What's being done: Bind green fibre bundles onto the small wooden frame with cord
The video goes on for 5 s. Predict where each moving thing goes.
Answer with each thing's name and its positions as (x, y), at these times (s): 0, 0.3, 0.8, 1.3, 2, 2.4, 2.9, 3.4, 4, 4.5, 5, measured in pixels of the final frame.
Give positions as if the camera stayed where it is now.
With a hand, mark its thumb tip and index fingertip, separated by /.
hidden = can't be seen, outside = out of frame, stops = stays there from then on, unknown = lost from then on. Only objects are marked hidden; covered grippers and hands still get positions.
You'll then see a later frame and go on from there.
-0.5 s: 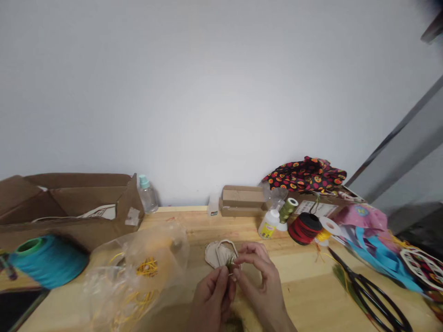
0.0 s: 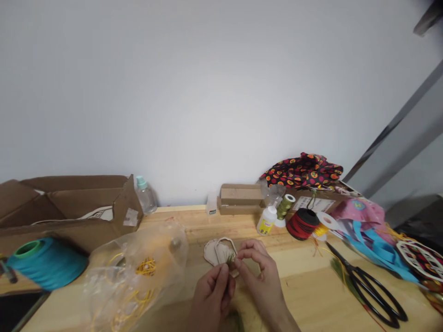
left hand: (231, 263)/(231, 291) (230, 263)/(231, 274) (229, 263)/(224, 286) (227, 262)/(222, 284) (233, 267)/(232, 281) (231, 264)/(227, 287) (234, 266)/(232, 285) (236, 266)/(231, 287) (236, 266)/(232, 284) (232, 265)/(226, 287) (238, 270)/(233, 295)
right hand: (237, 258)/(236, 262) (242, 251)/(238, 253) (231, 258)/(227, 264) (235, 261)/(228, 263) (241, 252)/(236, 251) (235, 264)/(231, 264) (238, 267)/(233, 264) (239, 267)/(234, 270) (247, 250)/(243, 249) (231, 265)/(222, 261) (233, 261)/(229, 268)

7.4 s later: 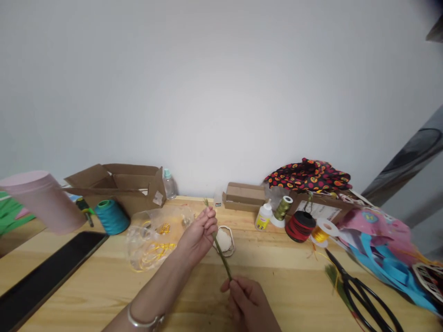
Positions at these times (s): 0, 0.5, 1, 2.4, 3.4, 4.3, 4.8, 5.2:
green fibre bundle: (221, 253) (196, 255) (206, 257) (230, 249) (234, 253) (218, 241) (213, 262) (215, 266)
left hand: (212, 211)/(211, 209) (202, 220)/(204, 219) (217, 241)/(219, 249) (231, 249)/(229, 264) (232, 254)/(237, 266) (219, 239)/(223, 251) (216, 239)/(225, 252) (220, 240)/(225, 256)
right hand: (230, 280)/(221, 290) (226, 268)/(223, 269) (225, 259)/(225, 262) (233, 248)/(226, 246) (243, 234)/(242, 244) unknown

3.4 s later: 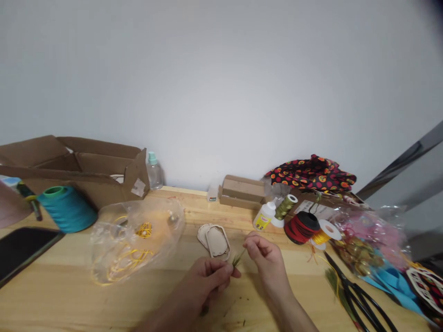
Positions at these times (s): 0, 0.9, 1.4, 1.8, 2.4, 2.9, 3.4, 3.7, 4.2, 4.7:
green fibre bundle: (235, 263) (216, 247) (208, 274) (210, 278) (208, 287) (207, 281) (207, 287) (209, 286) (222, 249) (225, 251)
left hand: (234, 264)/(237, 277) (218, 247)/(221, 260) (214, 245)/(223, 260) (218, 246)/(222, 265) (223, 250)/(221, 271) (223, 249)/(219, 270) (225, 255)/(223, 272) (227, 254)/(230, 262) (226, 253)/(219, 268) (224, 254)/(231, 264)

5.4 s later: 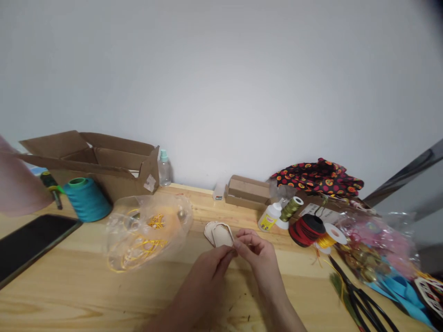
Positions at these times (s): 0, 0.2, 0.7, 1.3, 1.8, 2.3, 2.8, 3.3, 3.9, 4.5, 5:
green fibre bundle: (233, 248) (234, 248) (226, 238) (231, 243) (229, 246) (232, 244) (231, 239) (232, 243) (233, 245) stops
left hand: (234, 253)/(242, 261) (233, 253)/(240, 263) (229, 242)/(228, 256) (229, 246)/(233, 259) (230, 247)/(238, 259) (230, 247)/(235, 259) (227, 245)/(236, 250) (228, 249)/(237, 255) (229, 250)/(236, 255) (228, 253)/(235, 257) (228, 254)/(236, 258)
right hand: (235, 242)/(236, 247) (238, 239)/(238, 245) (230, 245)/(222, 234) (240, 238)/(239, 228) (234, 244)/(232, 244) (243, 235)/(242, 235) (233, 249)/(229, 235) (233, 242)/(233, 243) (243, 243)/(242, 241) (242, 246)/(239, 243) (240, 243)/(237, 246)

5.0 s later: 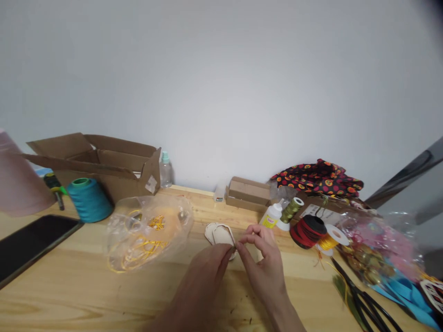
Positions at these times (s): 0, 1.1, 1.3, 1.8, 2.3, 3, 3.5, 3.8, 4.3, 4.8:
green fibre bundle: (234, 247) (230, 242) (230, 241) (230, 244) (232, 244) (224, 235) (227, 237) (232, 240) stops
left hand: (229, 253)/(237, 258) (232, 247)/(233, 257) (231, 248)/(236, 254) (227, 250)/(237, 255) (228, 252)/(236, 258) (226, 240)/(227, 249) (229, 243)/(229, 251) (230, 248)/(236, 251) (231, 249)/(240, 247) (232, 249)/(240, 251)
right hand: (241, 242)/(238, 245) (230, 247)/(222, 240) (244, 239)/(242, 226) (235, 247)/(231, 241) (237, 243)/(234, 247) (233, 243)/(230, 235) (238, 238)/(234, 228) (243, 242)/(239, 234) (239, 242)/(235, 238) (242, 239)/(237, 243)

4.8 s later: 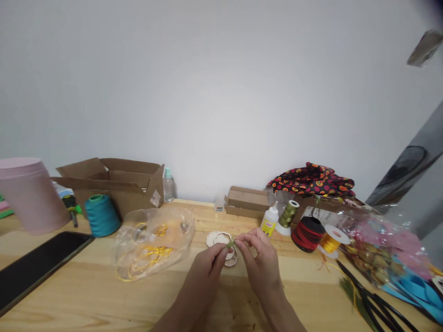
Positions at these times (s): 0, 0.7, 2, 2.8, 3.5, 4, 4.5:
green fibre bundle: (230, 244) (229, 240) (232, 253) (232, 253) (232, 245) (230, 244) (226, 239)
left hand: (229, 249)/(238, 252) (230, 246)/(228, 259) (236, 254)/(236, 267) (234, 252)/(236, 268) (232, 250)/(235, 261) (229, 250)/(237, 254) (228, 244)/(231, 254)
right hand: (239, 240)/(235, 244) (236, 240)/(230, 250) (233, 249)/(231, 249) (234, 250)/(232, 247) (245, 236)/(241, 236) (239, 241)/(236, 249) (237, 240)/(235, 240)

